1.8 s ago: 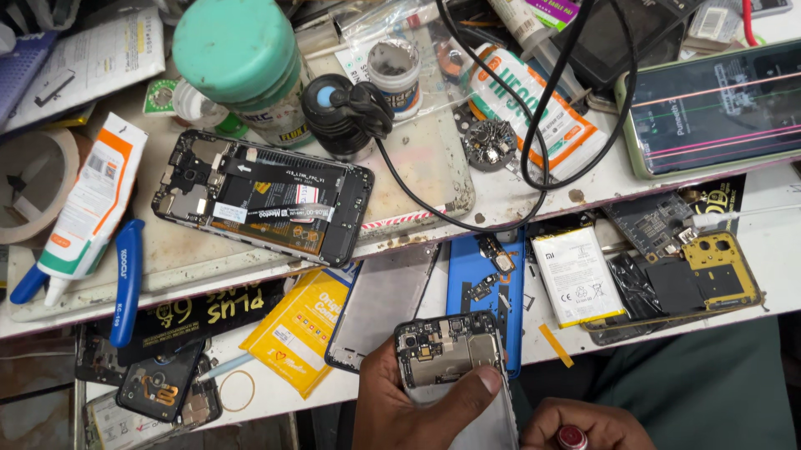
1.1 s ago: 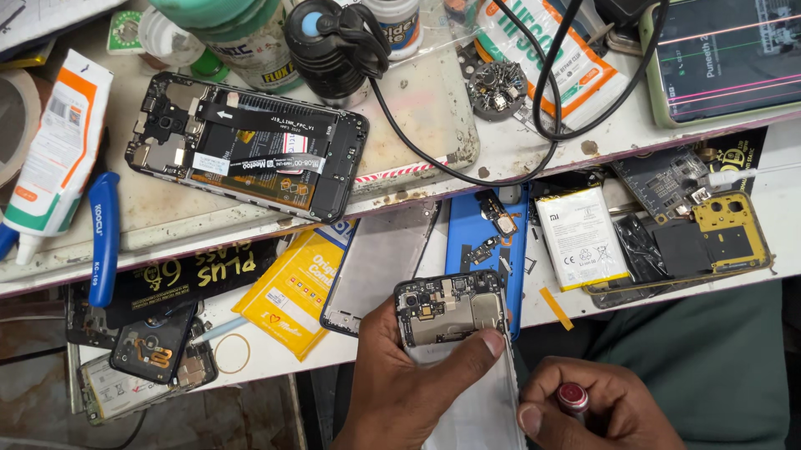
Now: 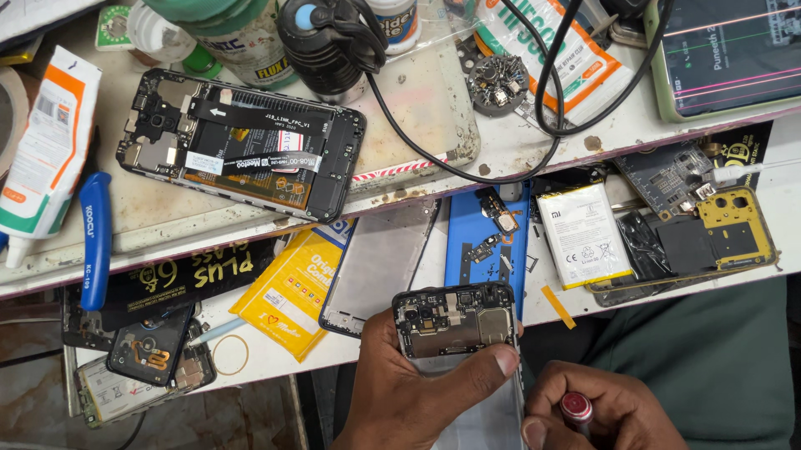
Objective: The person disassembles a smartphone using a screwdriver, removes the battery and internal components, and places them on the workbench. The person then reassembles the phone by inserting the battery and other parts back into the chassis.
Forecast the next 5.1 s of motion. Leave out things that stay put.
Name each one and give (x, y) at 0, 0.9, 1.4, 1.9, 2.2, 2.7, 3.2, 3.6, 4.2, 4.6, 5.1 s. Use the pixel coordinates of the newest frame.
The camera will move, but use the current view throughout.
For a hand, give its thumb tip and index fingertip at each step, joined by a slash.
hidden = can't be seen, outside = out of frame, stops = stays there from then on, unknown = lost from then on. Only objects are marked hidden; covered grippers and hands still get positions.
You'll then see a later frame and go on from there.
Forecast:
open phone chassis with motherboard: (466, 392) (467, 395) (467, 399) (467, 400) (466, 402) (464, 402) (477, 392) (482, 384) (472, 377) (472, 377) (480, 388)
red-capped screwdriver: (576, 410) (578, 413) (578, 412) (579, 413) (579, 416) (576, 416) (569, 407) (586, 443) (573, 447) outside (601, 428)
left hand: (508, 361)/(502, 332) (509, 363)/(505, 336) (511, 369)/(504, 346) (509, 371)/(502, 346) (506, 375)/(501, 349) (499, 374)/(496, 349) (504, 381)/(501, 351) (502, 373)/(472, 294) (492, 369)/(448, 280) (491, 368)/(452, 291) (505, 359)/(463, 302)
right hand: (532, 429)/(552, 429) (532, 431)/(553, 429) (539, 422)/(557, 433) (537, 426)/(557, 434) (577, 413)/(554, 439) (532, 428)/(555, 428) (520, 430)/(536, 402) (520, 399)/(528, 388) (517, 404)/(523, 386) (517, 407)/(526, 385) (520, 406)/(528, 399)

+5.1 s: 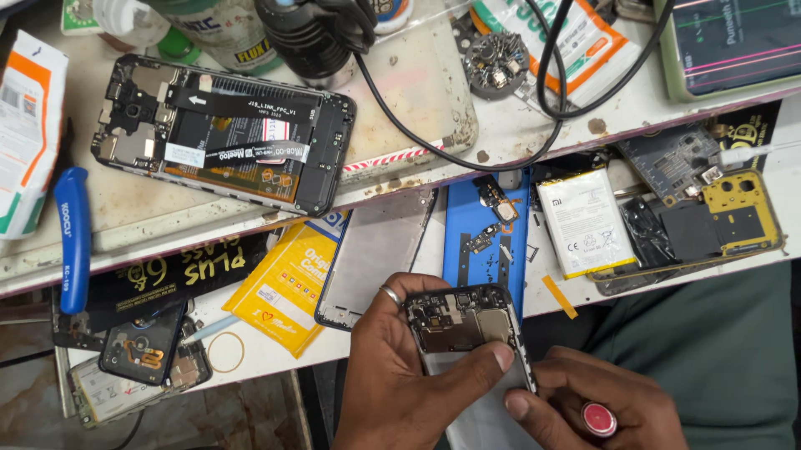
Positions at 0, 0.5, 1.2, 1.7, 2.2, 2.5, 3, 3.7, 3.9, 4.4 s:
open phone chassis with motherboard: (476, 381) (466, 384) (448, 386) (446, 385) (441, 377) (434, 369) (433, 367) (472, 340) (489, 337) (568, 328)
red-capped screwdriver: (598, 419) (583, 422) (566, 419) (558, 429) (550, 436) (549, 448) (571, 442) outside outside outside
left hand: (501, 353)/(456, 294) (501, 358)/(449, 282) (484, 353)/(427, 277) (472, 347)/(419, 274) (465, 334)/(406, 280) (459, 323)/(396, 272) (463, 328)/(396, 283) (524, 305)/(455, 245) (552, 299)/(480, 239) (632, 291)/(576, 193)
right hand: (516, 399)/(524, 391) (505, 412)/(510, 395) (510, 429)/(502, 376) outside/(512, 371) (526, 449)/(497, 355) (511, 449)/(491, 358) outside/(491, 400) (542, 442)/(531, 383) (555, 444)/(541, 385) (641, 433)/(632, 379)

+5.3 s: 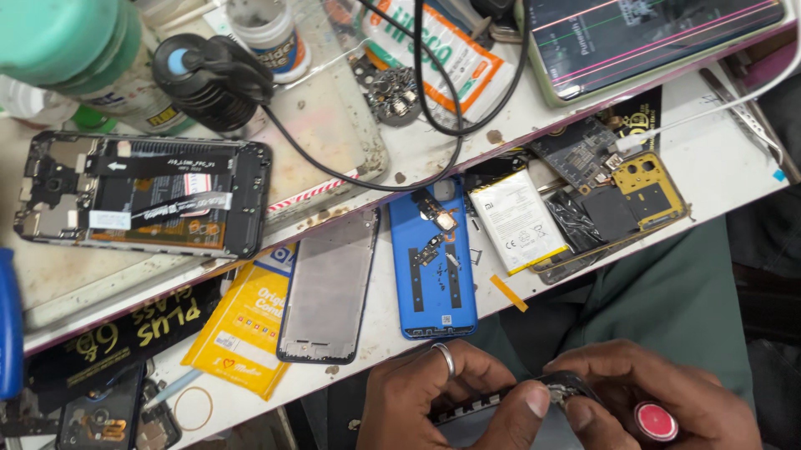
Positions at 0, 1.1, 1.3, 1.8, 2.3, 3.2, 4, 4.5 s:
open phone chassis with motherboard: (513, 419) (474, 397) (473, 399) (392, 351) (372, 338) (451, 358) (452, 375) (450, 381)
red-capped screwdriver: (655, 421) (621, 431) (609, 430) hidden hidden (605, 347) (566, 353) (573, 343)
small black charging circuit board: (429, 249) (429, 249) (429, 249) hidden hidden (490, 281) (466, 292) (464, 297)
left hand: (534, 396)/(509, 396) (493, 361)/(463, 378) (487, 355)/(456, 374) (346, 268)/(361, 280) (327, 260)/(342, 269) (399, 302)/(404, 312) (417, 315)/(420, 320) (420, 320)/(432, 290)
right hand: (579, 404)/(579, 372) (542, 388)/(537, 350) (543, 378)/(544, 347) (532, 292)/(529, 270) (449, 264)/(438, 243) (526, 302)/(528, 275) (494, 307)/(489, 276) (492, 313)/(482, 279)

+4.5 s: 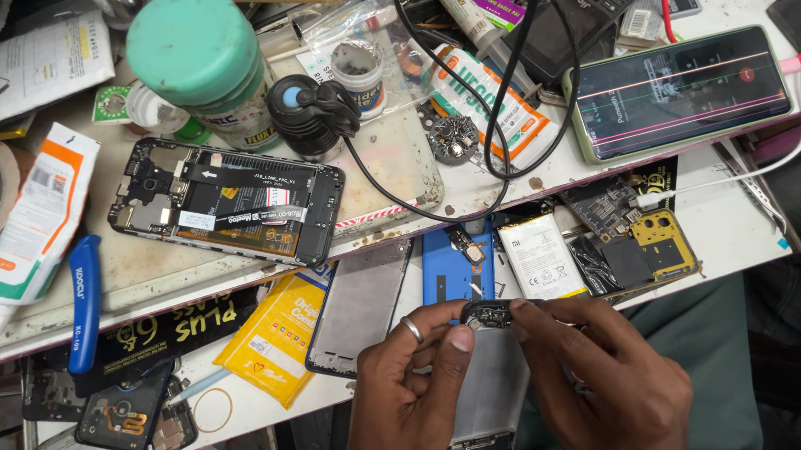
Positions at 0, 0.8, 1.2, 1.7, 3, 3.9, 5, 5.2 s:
open phone chassis with motherboard: (488, 387) (502, 390) (494, 397) (500, 398) (504, 396) (505, 395) (503, 389) (500, 388)
red-capped screwdriver: (603, 359) (610, 348) (601, 355) (612, 372) (610, 373) (614, 389) (611, 398) (610, 403)
small black charging circuit board: (492, 316) (501, 323) (495, 331) (503, 343) (498, 353) (498, 358) hidden hidden
left hand: (464, 330)/(471, 306) (468, 333)/(477, 317) (496, 346)/(488, 331) (499, 356)/(489, 350) (492, 363)/(490, 358) (483, 359)/(482, 362) stops
right hand: (527, 329)/(524, 297) (532, 336)/(531, 308) (530, 346)/(527, 318) (526, 367)/(535, 334) (535, 364)/(533, 341) (529, 364)/(533, 340) (526, 361)/(534, 337) (523, 362)/(531, 339)

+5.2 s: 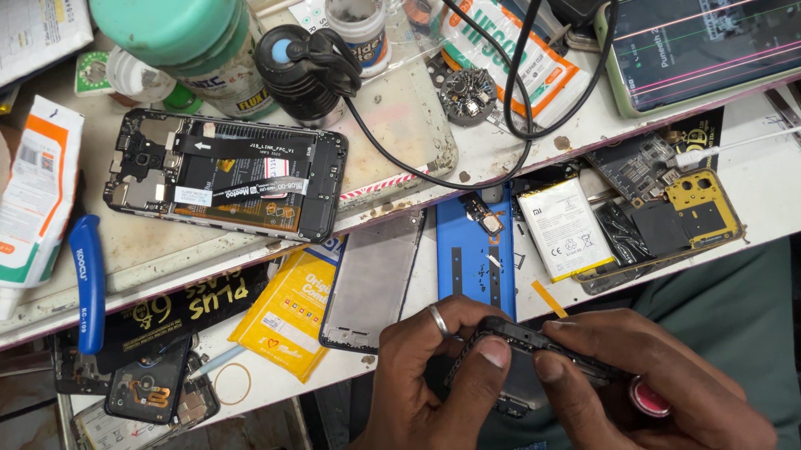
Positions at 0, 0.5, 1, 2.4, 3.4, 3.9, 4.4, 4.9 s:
open phone chassis with motherboard: (521, 378) (521, 380) (525, 382) (559, 374) hidden hidden hidden (543, 375)
red-capped screwdriver: (648, 397) (646, 408) (642, 380) (679, 413) hidden hidden (756, 352) (633, 373)
small black charging circuit board: hidden hidden (522, 337) (545, 342) hidden hidden hidden (520, 295)
left hand: (500, 342)/(502, 347) (508, 335)/(503, 342) (508, 335)/(508, 339) (524, 339)/(525, 333) unknown
right hand: (547, 349)/(557, 324) (546, 348)/(560, 327) (547, 340)/(556, 320) (577, 348)/(590, 336) (588, 334)/(588, 319) (635, 311)/(619, 304) (737, 281)/(695, 290) (566, 365)/(540, 335)

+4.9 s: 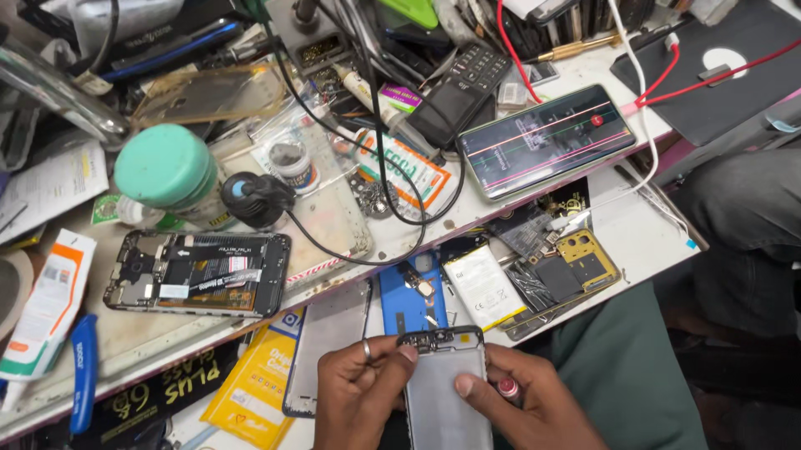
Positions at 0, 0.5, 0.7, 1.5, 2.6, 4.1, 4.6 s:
open phone chassis with motherboard: (447, 402) (443, 404) (430, 399) (452, 377) (389, 369) (420, 356) (423, 362)
red-capped screwdriver: (508, 390) (505, 401) (501, 414) (522, 405) hidden (505, 388) (526, 339)
white Mi battery with yellow edges: (483, 288) (483, 288) (483, 288) (483, 288) (483, 288) (449, 385) (441, 389)
small black charging circuit board: (425, 340) (427, 354) (417, 349) (434, 311) hidden hidden hidden
left hand: (410, 357)/(420, 358) (413, 362)/(421, 363) (402, 354)/(408, 352) (419, 354)/(430, 355) (346, 311)/(400, 314) (402, 356)/(413, 311) (401, 358)/(424, 318)
right hand: (458, 389)/(444, 371) (458, 394)/(455, 370) (457, 416)/(455, 401) (480, 390)/(475, 382) (477, 432)/(466, 421) (456, 378)/(466, 342) (473, 347)/(478, 316)

